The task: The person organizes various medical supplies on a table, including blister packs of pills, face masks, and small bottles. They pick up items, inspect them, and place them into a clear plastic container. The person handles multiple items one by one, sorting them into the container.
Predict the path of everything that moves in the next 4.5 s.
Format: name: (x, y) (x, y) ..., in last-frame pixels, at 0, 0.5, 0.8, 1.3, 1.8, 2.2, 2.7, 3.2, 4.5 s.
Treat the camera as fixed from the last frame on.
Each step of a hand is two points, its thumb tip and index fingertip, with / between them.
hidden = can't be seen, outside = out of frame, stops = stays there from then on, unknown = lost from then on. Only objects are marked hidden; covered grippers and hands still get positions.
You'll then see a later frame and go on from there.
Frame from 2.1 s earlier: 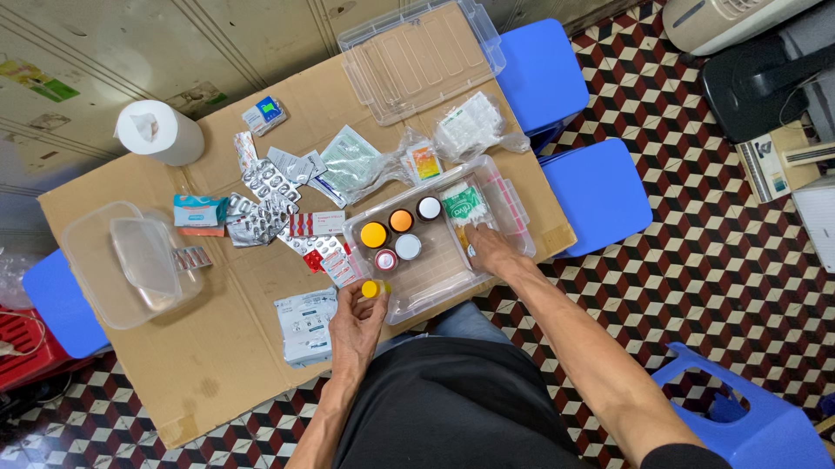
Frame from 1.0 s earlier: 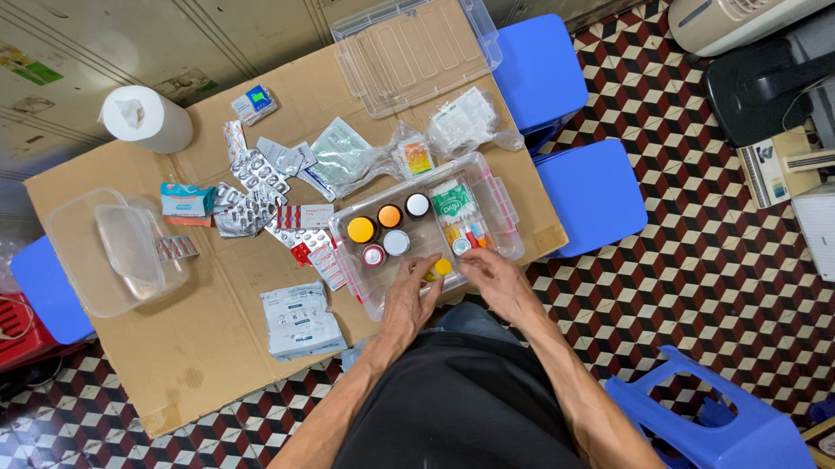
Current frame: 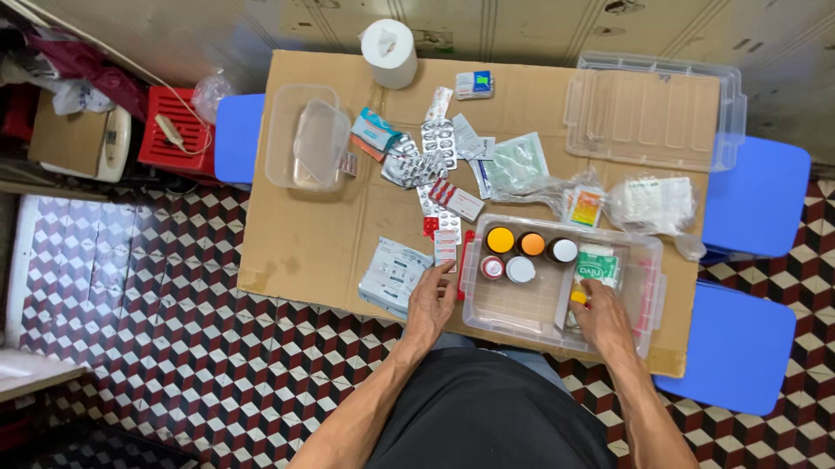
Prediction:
small yellow-capped bottle: (578, 297) (529, 296) stops
grey-blue iMask pouch: (394, 276) (388, 274) (396, 278) (373, 284) (416, 241) (416, 232) (421, 222) (397, 235) (392, 239)
left hand: (452, 284)/(451, 262) (376, 286)/(349, 258) (375, 270)/(361, 258) (342, 247)/(354, 242) (351, 226)/(361, 223) (364, 215)/(379, 205) (354, 227)/(384, 217) (362, 214)/(370, 199) (362, 241)/(380, 248)
right hand: (573, 302)/(586, 282) (507, 302)/(527, 288) (434, 310)/(449, 297) (387, 267)/(394, 261) (422, 258)/(419, 245) (409, 264)/(416, 224) (419, 238)/(429, 221) (429, 245)/(428, 244) (372, 252)/(387, 248)

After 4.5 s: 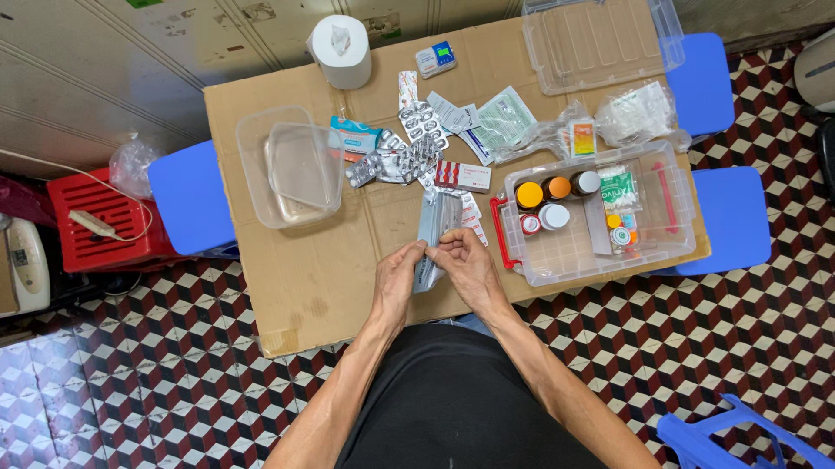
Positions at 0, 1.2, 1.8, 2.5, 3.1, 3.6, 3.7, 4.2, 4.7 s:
grey-blue iMask pouch: (436, 234) (426, 246) (429, 231) (424, 222) (461, 271) (459, 271) (453, 263) (384, 260) (405, 238)
stack of silver blister packs with pink pills: hidden hidden hidden hidden hidden hidden (458, 242) (518, 236) (499, 227)
left hand: (418, 246)/(433, 247) (403, 246)/(400, 224) (426, 254)/(424, 228) (465, 284)/(463, 243) (405, 219)/(413, 215) (417, 221)/(434, 224) (409, 218)/(426, 224) (335, 239)/(349, 237) (372, 233)/(349, 218)
right hand: (432, 253)/(441, 244) (454, 249)/(451, 242) (446, 259)/(453, 259) (466, 234)/(453, 212) (449, 251)/(436, 230) (447, 260)/(440, 242) (445, 257)/(444, 240) (519, 228)/(506, 208) (501, 224)/(490, 204)

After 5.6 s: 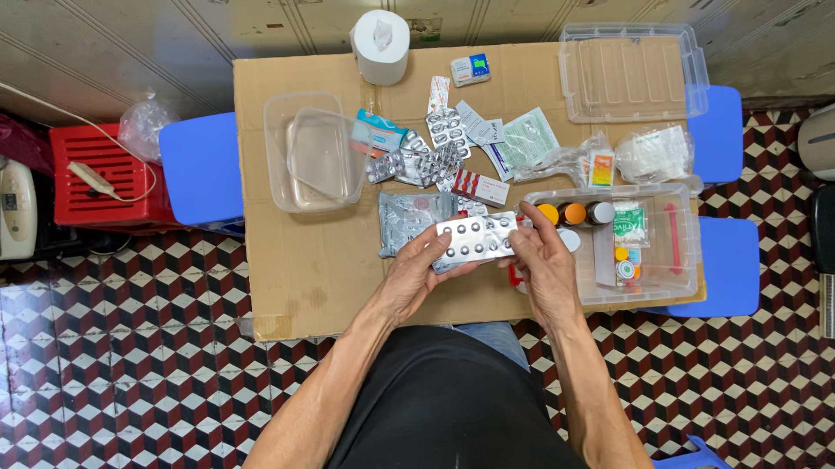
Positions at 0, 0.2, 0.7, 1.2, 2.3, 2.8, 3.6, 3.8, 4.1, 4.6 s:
grey-blue iMask pouch: (414, 219) (414, 219) (414, 219) (408, 218) (471, 241) (483, 235) (492, 249) (494, 253) (500, 254) (502, 252)
stack of silver blister packs with pink pills: (475, 241) (473, 244) (468, 310) (498, 262) (524, 210) (566, 196) (505, 201) (507, 208) (510, 213) (522, 194)
silver blister strip with blue print: hidden hidden hidden hidden (477, 206) (483, 204) (474, 210) (476, 215) (469, 209) (496, 216)
left hand: (445, 233)/(465, 219) (452, 241)/(465, 217) (452, 296)/(474, 282) (440, 259)/(418, 228) (469, 227)/(472, 228) (459, 220)/(464, 225) (471, 228)/(475, 231) stops
right hand: (514, 236)/(518, 206) (512, 238)/(512, 218) (475, 315)/(472, 305) (503, 273)/(499, 262) (526, 216)/(518, 206) (569, 204)/(557, 190) (509, 248)/(519, 200) (528, 239)/(521, 206) (537, 249)/(522, 219) (549, 240)/(550, 215)

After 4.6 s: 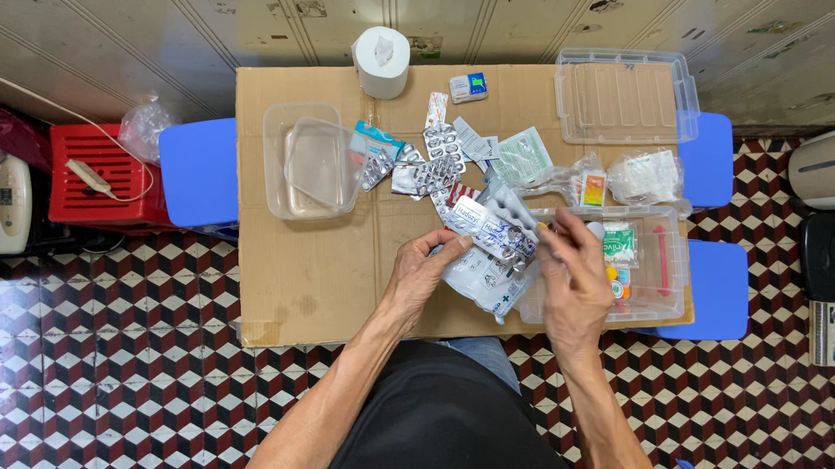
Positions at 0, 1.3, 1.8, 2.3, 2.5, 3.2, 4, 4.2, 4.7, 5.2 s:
grey-blue iMask pouch: (492, 264) (454, 256) (436, 247) (403, 233) (398, 222) (466, 238) (666, 347) (684, 361) (662, 367) (647, 352)
stack of silver blister packs with pink pills: (515, 210) (484, 234) (466, 242) (462, 238) (448, 255) hidden hidden hidden hidden hidden
left hand: (466, 244)/(468, 247) (438, 240)/(449, 233) (435, 241)/(443, 247) (439, 248)/(439, 254) (434, 241)/(431, 246) (481, 290)/(467, 288) (627, 292)/(619, 299) (637, 314)/(631, 316) (622, 331)/(615, 324) (609, 322)/(599, 316)
right hand: (541, 256)/(543, 231) (479, 252)/(482, 247) (473, 258)/(480, 253) (464, 251)/(473, 241) (451, 273)/(457, 255) (476, 277)/(474, 241) (647, 351)/(630, 338) (669, 359)/(653, 349) (638, 362)/(622, 353) (620, 365)/(602, 346)

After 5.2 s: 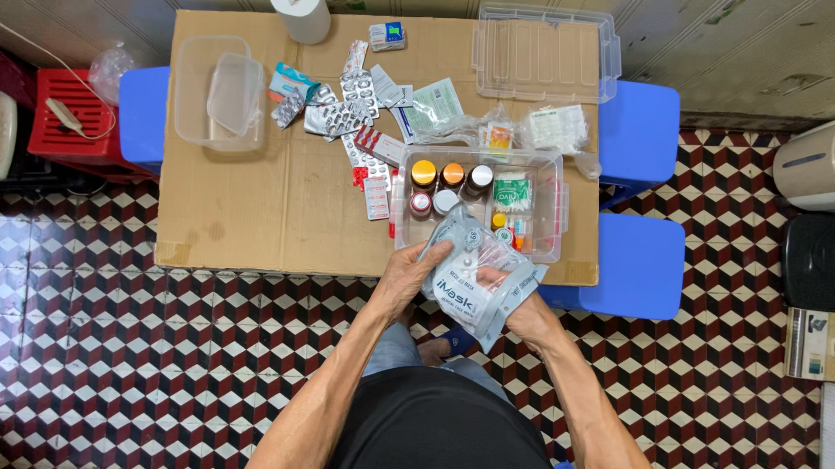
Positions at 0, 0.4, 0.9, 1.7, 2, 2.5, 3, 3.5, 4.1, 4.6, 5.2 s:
grey-blue iMask pouch: (479, 278) (493, 248) (484, 231) (521, 141) (475, 212) (486, 212) (493, 202) (498, 210) (501, 222) (477, 215) (566, 214)
left hand: (445, 245)/(455, 249) (441, 246)/(457, 246) (452, 255)/(458, 246) (397, 225)/(394, 208) (450, 203)/(422, 143) (456, 182)/(463, 183) (465, 176)/(475, 171) (488, 178)/(485, 172) (469, 220)/(478, 219) (435, 217)/(464, 211) (503, 243)/(509, 219)
right hand: (472, 301)/(465, 284) (489, 264)/(484, 249) (482, 266)/(475, 272) (531, 167)/(528, 151) (516, 199)/(505, 190) (522, 211)/(513, 208) (532, 182)/(526, 176) (527, 215)/(517, 206) (529, 223)/(524, 214) (548, 226)/(510, 216) (572, 227)/(581, 225)

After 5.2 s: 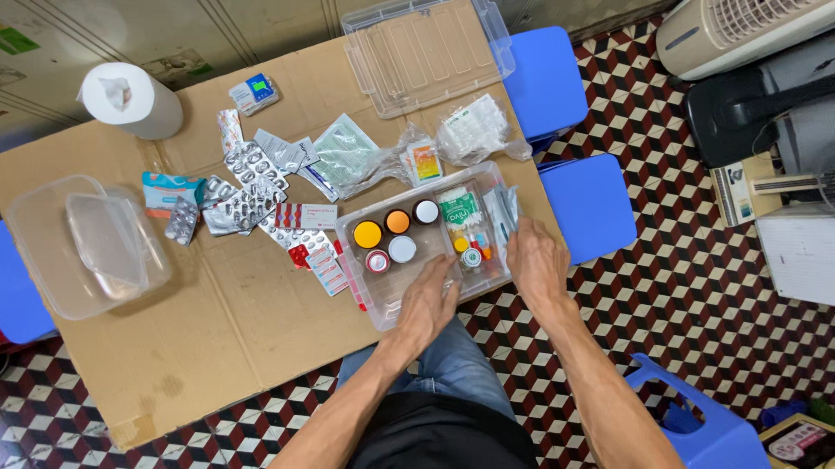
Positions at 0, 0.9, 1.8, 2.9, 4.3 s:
green and white ECOSIP patch packets: (344, 152) (344, 152) (344, 152) (344, 152) (299, 168)
red and white medicine box: (305, 216) (305, 216) (305, 216) (263, 266) (201, 254)
left hand: (457, 285)/(452, 255) (457, 250)/(442, 226) (461, 245)/(453, 229) (317, 227)/(312, 213) (281, 169)/(316, 173)
right hand: (515, 237)/(523, 230) (499, 251)/(509, 237) (518, 231)/(530, 211) (373, 258)/(399, 228) (326, 211)/(316, 205)

